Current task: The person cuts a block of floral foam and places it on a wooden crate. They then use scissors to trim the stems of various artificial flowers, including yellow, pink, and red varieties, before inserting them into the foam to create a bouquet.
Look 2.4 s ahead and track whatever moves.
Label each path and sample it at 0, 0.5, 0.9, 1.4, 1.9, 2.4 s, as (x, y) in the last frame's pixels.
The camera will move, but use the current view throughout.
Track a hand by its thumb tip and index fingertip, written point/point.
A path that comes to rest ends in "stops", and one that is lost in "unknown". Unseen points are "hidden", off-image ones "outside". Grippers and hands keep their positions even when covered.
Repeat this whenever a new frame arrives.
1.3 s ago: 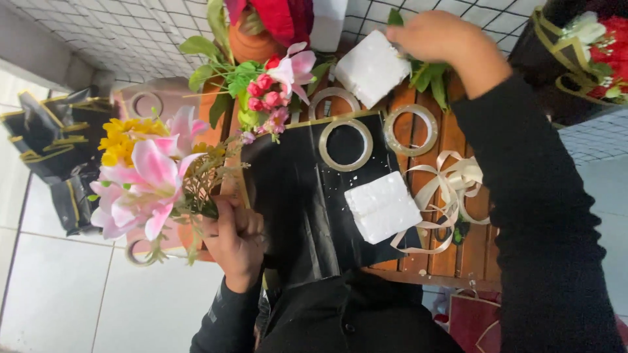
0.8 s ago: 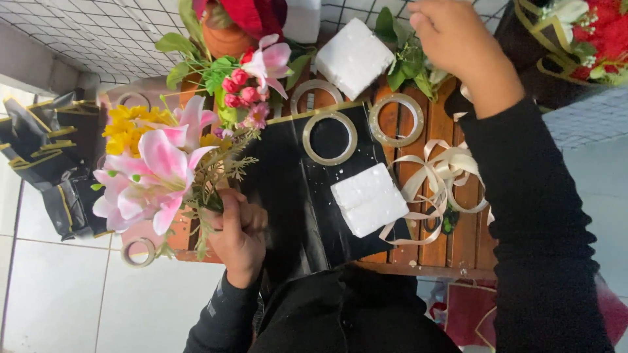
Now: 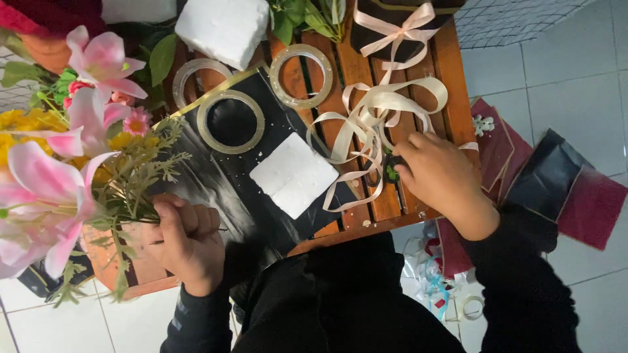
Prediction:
bouquet of pink lilies and yellow flowers: (74, 181) (87, 180) (94, 173) (90, 177) (94, 168) (123, 155)
small green artificial leaf: (391, 173) (391, 173) (383, 156) (388, 148) (394, 139) (301, 58)
left hand: (160, 207)/(183, 211) (174, 208)/(195, 212) (178, 203)/(196, 203) (176, 205)/(195, 205) (180, 196)/(199, 198) (195, 197)/(204, 211)
right hand: (399, 168)/(400, 153) (383, 174)/(394, 138) (380, 175)/(388, 166) (384, 142)/(387, 137) (424, 144)/(416, 143) (342, 68)/(328, 73)

